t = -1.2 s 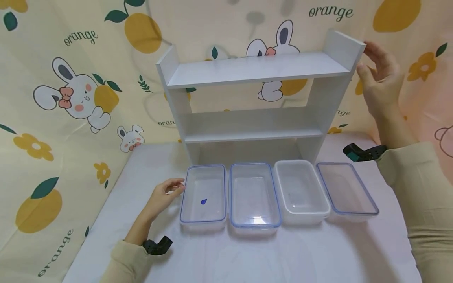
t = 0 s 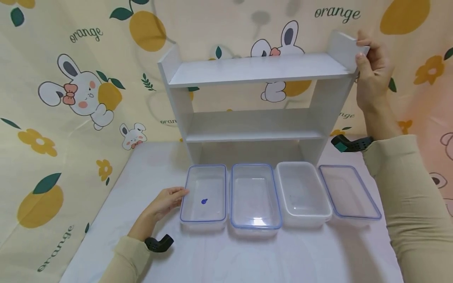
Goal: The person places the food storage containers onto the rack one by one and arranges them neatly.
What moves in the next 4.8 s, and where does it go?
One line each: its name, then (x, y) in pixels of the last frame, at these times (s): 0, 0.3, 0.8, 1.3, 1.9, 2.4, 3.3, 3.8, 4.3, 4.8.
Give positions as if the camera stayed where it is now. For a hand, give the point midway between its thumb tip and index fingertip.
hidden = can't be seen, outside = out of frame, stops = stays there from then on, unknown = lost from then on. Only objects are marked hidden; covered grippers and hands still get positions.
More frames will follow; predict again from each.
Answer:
clear container with blue-rimmed lid and blue vent: (205, 197) (204, 195) (202, 192) (198, 188) (202, 180) (208, 171) (218, 154) (224, 148) (230, 139) (232, 132)
left hand: (193, 190) (194, 191) (189, 189) (185, 184) (186, 176) (191, 167) (198, 151) (203, 145) (208, 135) (211, 126)

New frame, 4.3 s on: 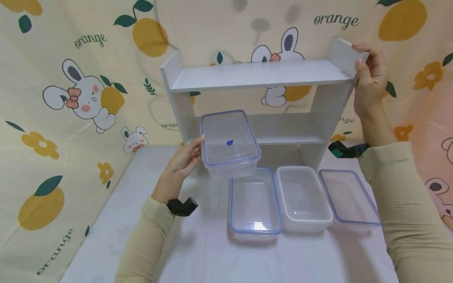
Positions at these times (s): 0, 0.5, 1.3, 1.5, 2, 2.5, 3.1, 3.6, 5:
clear container with blue-rimmed lid and blue vent: (230, 143) (232, 135) (234, 131) (234, 130) (234, 130) (234, 130) (233, 130) (228, 128) (210, 123)
left hand: (208, 139) (211, 129) (210, 129) (207, 131) (211, 138) (237, 152) (254, 148) (246, 143) (225, 138)

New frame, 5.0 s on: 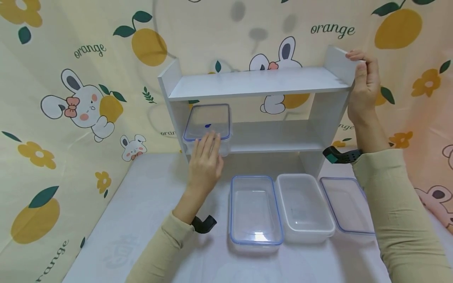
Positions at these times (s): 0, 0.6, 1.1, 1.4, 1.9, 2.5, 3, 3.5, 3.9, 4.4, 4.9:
left hand: (223, 145) (229, 166) (231, 177) (234, 185) (236, 196) (236, 200) (236, 201) (238, 206) (239, 208) (239, 208) (235, 205)

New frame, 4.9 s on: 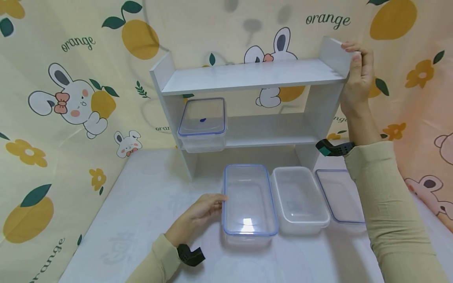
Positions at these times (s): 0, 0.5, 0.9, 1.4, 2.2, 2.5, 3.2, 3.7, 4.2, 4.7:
large clear container with blue-rimmed lid: (249, 203) (251, 199) (253, 194) (257, 189) (265, 177) (267, 173) (273, 162) (275, 154) (276, 151) (277, 145)
left hand: (232, 200) (232, 196) (232, 192) (234, 187) (240, 177) (243, 171) (247, 160) (249, 153) (251, 149) (252, 143)

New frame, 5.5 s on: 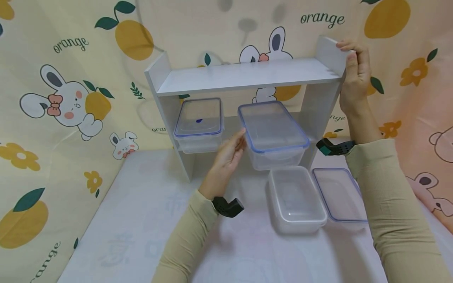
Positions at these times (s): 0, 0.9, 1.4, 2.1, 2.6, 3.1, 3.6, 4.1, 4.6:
large clear container with blue-rimmed lid: (273, 134) (275, 131) (275, 131) (275, 131) (274, 131) (272, 128) (269, 124) (267, 122) (266, 121)
left hand: (247, 132) (248, 132) (259, 139) (295, 156) (298, 155) (291, 150) (286, 145) (282, 141) (282, 144)

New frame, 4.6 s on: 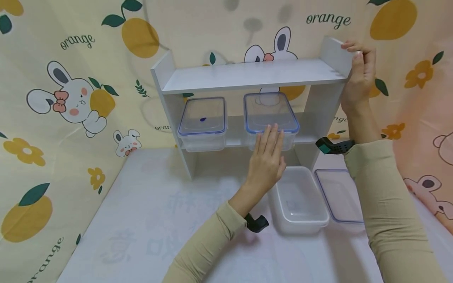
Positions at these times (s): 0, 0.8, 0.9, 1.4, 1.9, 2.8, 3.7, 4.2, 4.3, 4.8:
left hand: (286, 144) (287, 168) (287, 171) (285, 183) (282, 188) (280, 193) (285, 196) (285, 198) stops

